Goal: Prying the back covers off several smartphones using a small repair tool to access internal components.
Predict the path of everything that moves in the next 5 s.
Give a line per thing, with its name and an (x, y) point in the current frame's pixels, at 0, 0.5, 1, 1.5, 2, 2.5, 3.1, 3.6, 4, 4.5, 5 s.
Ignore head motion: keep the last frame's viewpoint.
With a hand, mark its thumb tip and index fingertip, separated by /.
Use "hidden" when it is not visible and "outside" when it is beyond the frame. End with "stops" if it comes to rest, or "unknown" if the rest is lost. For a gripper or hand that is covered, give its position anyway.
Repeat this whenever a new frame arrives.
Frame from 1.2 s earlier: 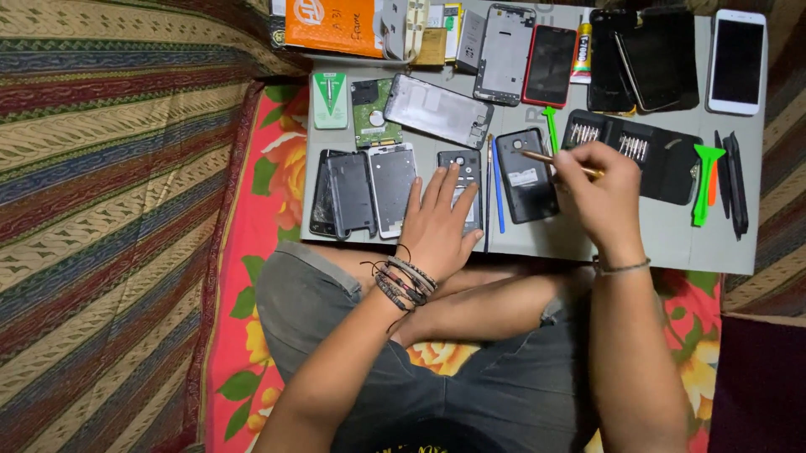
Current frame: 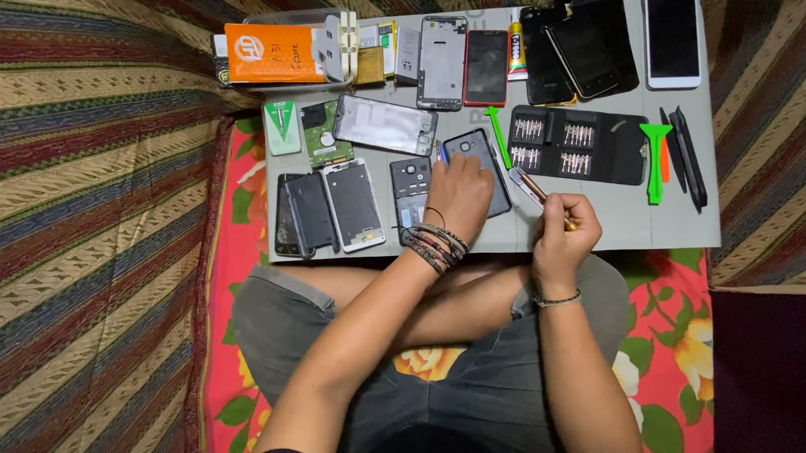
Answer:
copper and gold precision screwdriver: (548, 200) (552, 201) (553, 199) (555, 198) (555, 198) (552, 200) (507, 226) (499, 230) (490, 242) (476, 249) (472, 250)
left hand: (479, 178)/(479, 184) (482, 167)/(482, 176) (496, 171)/(482, 172) (496, 173)/(475, 169) (449, 175)/(457, 185) (432, 232)/(440, 253) (409, 221)/(424, 227) (415, 215)/(428, 218) (416, 216)/(430, 217) (424, 221)/(437, 227) (423, 228)/(435, 233)
right hand: (553, 193)/(546, 205) (558, 191)/(547, 204) (561, 191)/(548, 204) (565, 188)/(551, 204) (566, 190)/(553, 205) (564, 194)/(551, 210) (513, 219)/(505, 228) (503, 223)/(499, 229) (487, 233)/(488, 236) (473, 244)/(475, 241) (470, 244)/(471, 247)

